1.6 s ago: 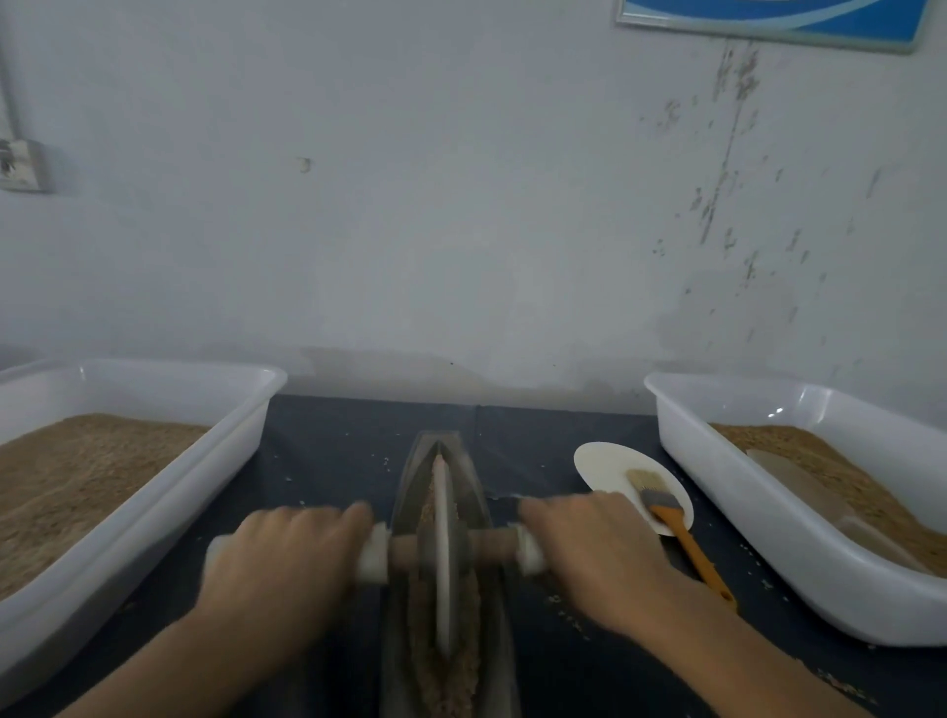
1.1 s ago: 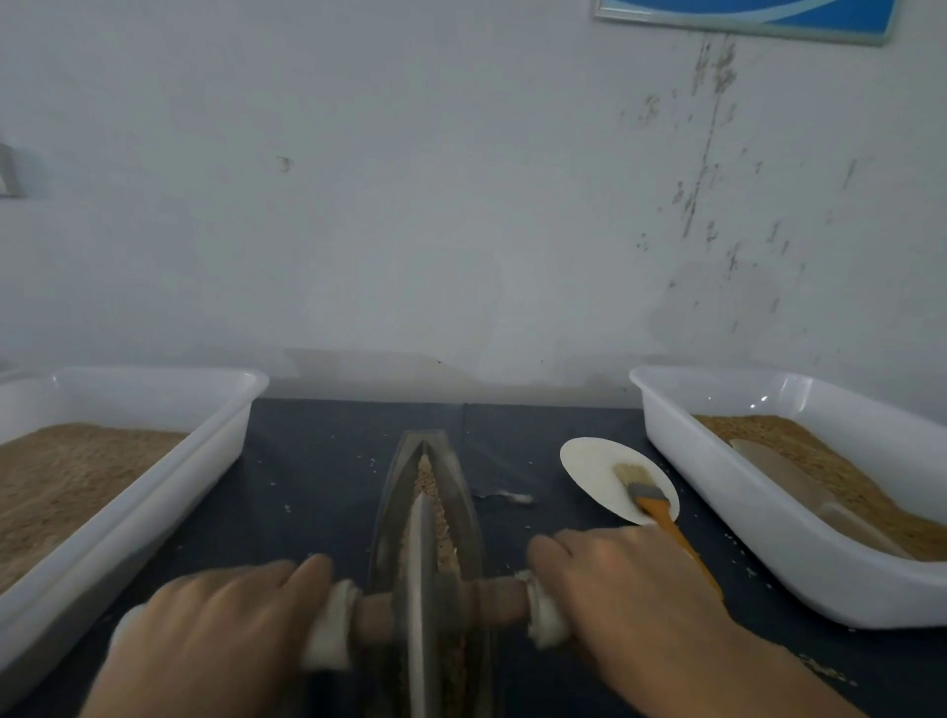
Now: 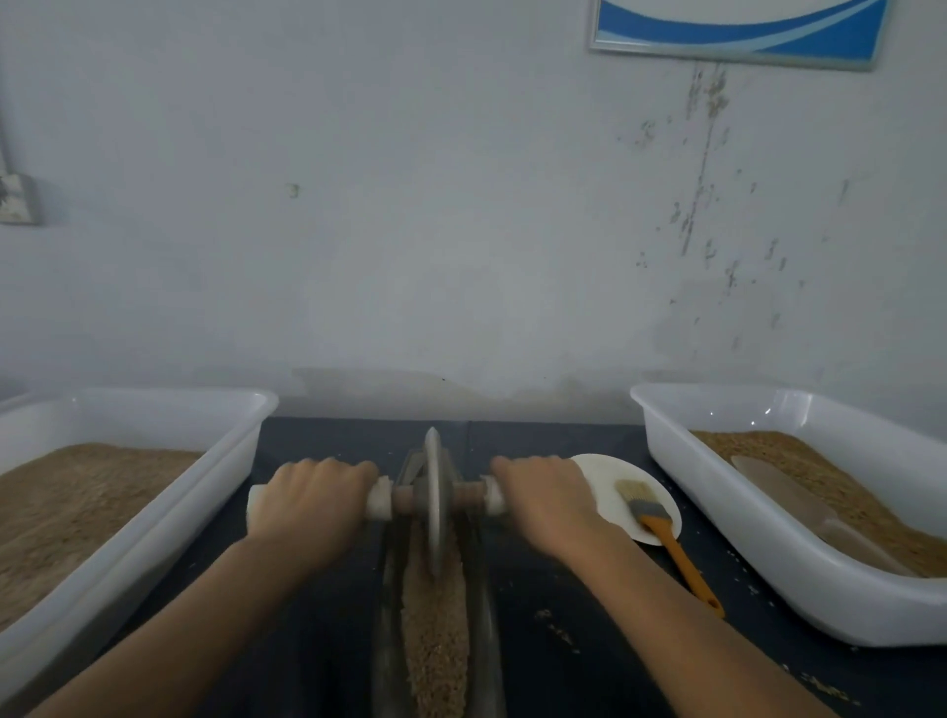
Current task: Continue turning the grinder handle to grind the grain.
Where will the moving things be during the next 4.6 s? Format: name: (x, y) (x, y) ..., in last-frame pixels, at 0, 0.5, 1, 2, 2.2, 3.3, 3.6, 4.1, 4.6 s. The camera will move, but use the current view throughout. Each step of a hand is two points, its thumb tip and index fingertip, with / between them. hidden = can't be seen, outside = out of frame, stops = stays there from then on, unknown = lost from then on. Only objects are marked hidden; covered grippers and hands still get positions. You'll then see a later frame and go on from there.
metal grinding wheel with wooden handles: (434, 499) (438, 586) (440, 612) (447, 560) (446, 495) (449, 633) (428, 492) (442, 571) (432, 600)
left hand: (370, 503)/(370, 488) (363, 597)/(357, 564) (364, 633)/(355, 589) (372, 555)/(370, 526) (379, 499)/(380, 479) (317, 706)/(334, 638) (369, 505)/(364, 491) (363, 597)/(363, 561) (346, 639)/(348, 594)
right hand: (505, 507)/(502, 484) (529, 600)/(526, 571) (543, 622)/(535, 591) (523, 570)/(522, 546) (508, 517)/(513, 496) (558, 659)/(548, 618) (511, 498)/(503, 478) (534, 589)/(531, 561) (543, 629)/(535, 590)

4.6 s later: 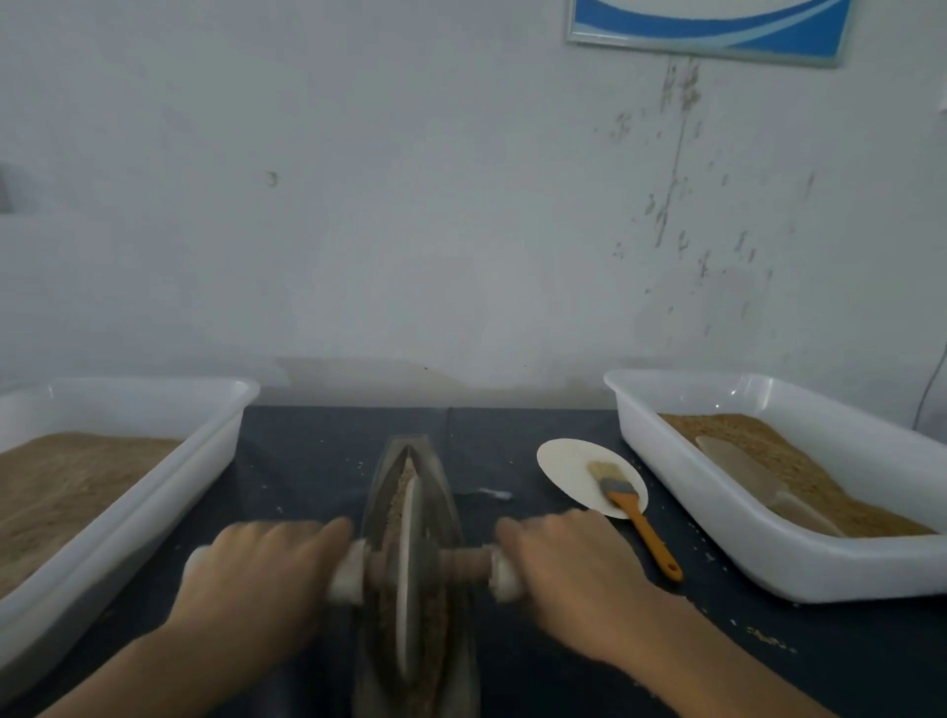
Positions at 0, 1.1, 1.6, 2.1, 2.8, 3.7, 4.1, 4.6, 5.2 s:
metal grinding wheel with wooden handles: (410, 570) (414, 464) (417, 558) (416, 587) (413, 583) (423, 548) (420, 536) (410, 478) (423, 510)
left hand: (328, 608)/(329, 565) (349, 466)/(345, 453) (321, 564)/(317, 548) (313, 631)/(329, 579) (310, 627)/(322, 585) (328, 589)/(341, 540) (332, 577)/(341, 530) (353, 491)/(344, 477) (351, 516)/(348, 492)
right hand: (514, 594)/(507, 558) (473, 476)/(477, 452) (509, 561)/(502, 527) (536, 623)/(520, 579) (522, 609)/(511, 569) (497, 564)/(496, 531) (493, 559)/(495, 528) (474, 485)/(473, 461) (484, 513)/(484, 490)

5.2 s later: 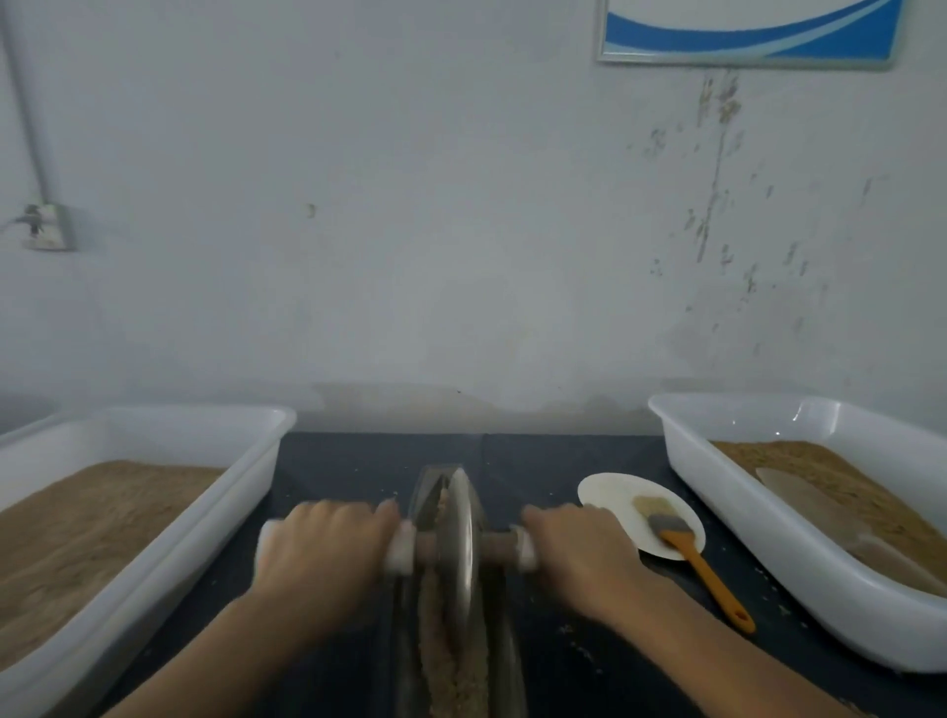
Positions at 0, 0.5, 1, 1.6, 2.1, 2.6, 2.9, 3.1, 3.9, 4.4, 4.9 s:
metal grinding wheel with wooden handles: (460, 549) (445, 660) (452, 532) (443, 507) (459, 552) (477, 656) (451, 506) (467, 550) (456, 613) (450, 511) (445, 613)
left hand: (385, 555)/(382, 529) (402, 661)/(394, 569) (383, 555)/(378, 527) (380, 520)/(373, 508) (380, 563)/(379, 534) (338, 696)/(351, 644) (375, 518)/(375, 500) (378, 550)/(384, 523) (350, 654)/(361, 608) (385, 517)/(382, 497) (374, 639)/(365, 609)
right hand: (525, 554)/(525, 527) (570, 617)/(557, 603) (533, 561)/(531, 533) (520, 513)/(515, 490) (532, 574)/(535, 548) (598, 706)/(585, 648) (517, 509)/(521, 487) (535, 581)/(543, 556) (566, 634)/(556, 602) (525, 519)/(524, 497) (555, 611)/(541, 575)

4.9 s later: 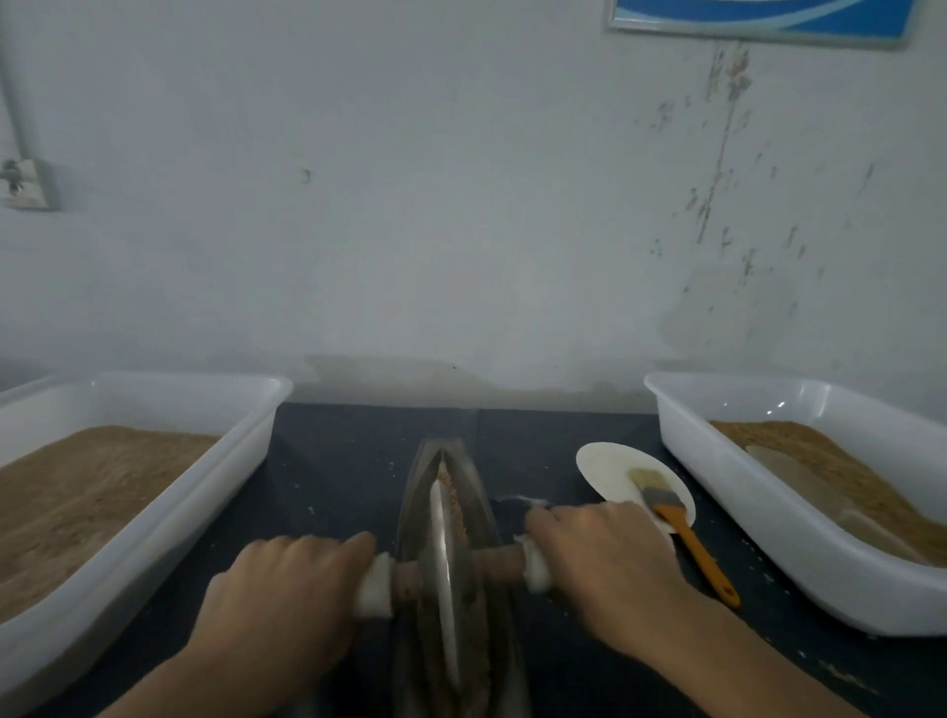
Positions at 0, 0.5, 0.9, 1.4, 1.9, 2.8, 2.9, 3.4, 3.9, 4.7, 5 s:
metal grinding wheel with wooden handles: (447, 574) (461, 581) (460, 494) (459, 602) (440, 549) (463, 620) (464, 591) (467, 602) (448, 485) (463, 509) (467, 602)
left hand: (377, 598)/(369, 570) (364, 618)/(371, 566) (390, 488)/(392, 470) (370, 640)/(369, 582) (383, 594)/(373, 566) (317, 698)/(342, 627) (353, 627)/(366, 581) (352, 661)/(361, 603) (384, 496)/(382, 479) (392, 533)/(400, 491) (394, 612)/(400, 548)
right hand: (553, 574)/(540, 541) (556, 619)/(559, 583) (517, 515)/(527, 491) (577, 650)/(569, 602) (550, 566)/(535, 535) (609, 679)/(581, 622) (564, 611)/(551, 569) (580, 648)/(569, 596) (519, 495)/(519, 476) (526, 545)/(529, 519) (550, 607)/(542, 577)

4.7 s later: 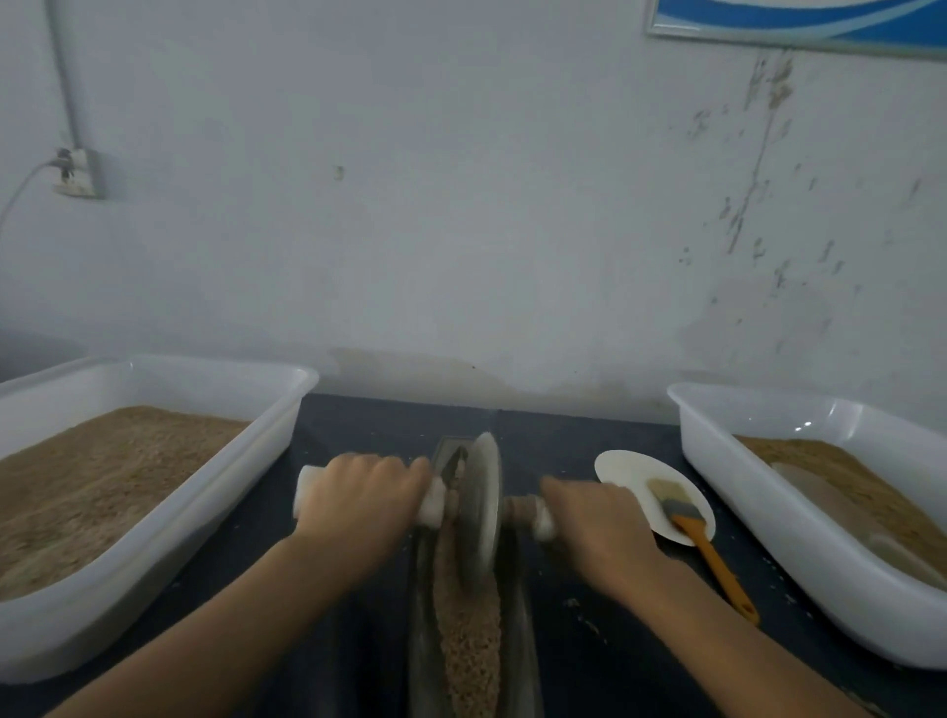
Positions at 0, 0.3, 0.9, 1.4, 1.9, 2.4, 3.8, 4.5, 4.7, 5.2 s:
metal grinding wheel with wooden handles: (481, 508) (482, 600) (471, 612) (475, 516) (465, 493) (488, 613) (473, 614) (482, 606) (477, 503) (467, 619)
left hand: (410, 527)/(420, 487) (411, 604)/(418, 543) (424, 619)/(418, 558) (407, 541)/(409, 508) (411, 510)/(410, 487) (345, 675)/(385, 600) (333, 643)/(358, 597) (317, 654)/(356, 597) (394, 500)/(396, 481) (336, 661)/(361, 595)
right hand: (542, 548)/(546, 522) (564, 611)/(557, 581) (565, 598)/(563, 580) (548, 549)/(547, 524) (540, 507)/(534, 481) (568, 628)/(562, 592) (605, 655)/(589, 607) (599, 688)/(588, 620) (539, 513)/(548, 497) (610, 652)/(594, 610)

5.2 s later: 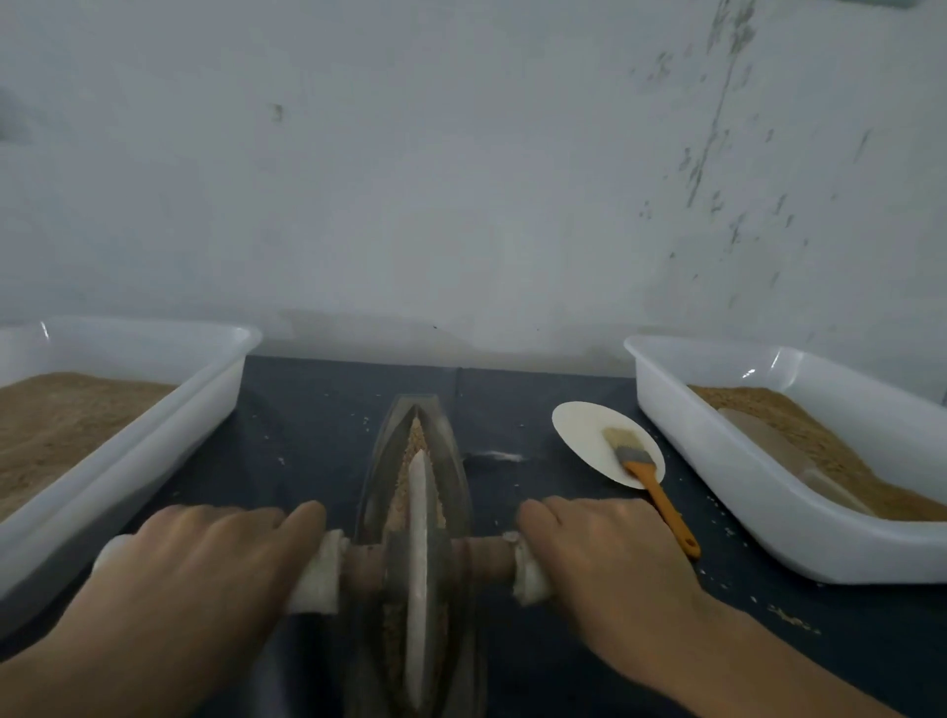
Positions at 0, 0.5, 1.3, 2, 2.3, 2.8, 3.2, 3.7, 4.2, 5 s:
metal grinding wheel with wooden handles: (419, 569) (400, 496) (407, 551) (420, 524) (419, 495) (449, 574) (411, 431) (431, 519) (428, 563) (415, 576)
left hand: (284, 618)/(305, 552) (326, 529)/(319, 497) (318, 589)/(319, 536) (309, 571)/(326, 517) (317, 521)/(322, 486) (246, 602)/(286, 552) (336, 449)/(329, 430) (307, 535)/(316, 494) (268, 603)/(292, 552) (290, 609)/(293, 563)
right hand: (560, 590)/(544, 552) (518, 501)/(505, 471) (537, 557)/(516, 527) (526, 571)/(520, 525) (515, 513)/(515, 483) (539, 609)/(543, 574) (497, 441)/(494, 418) (513, 543)/(526, 520) (560, 566)/(555, 555) (581, 610)/(560, 561)

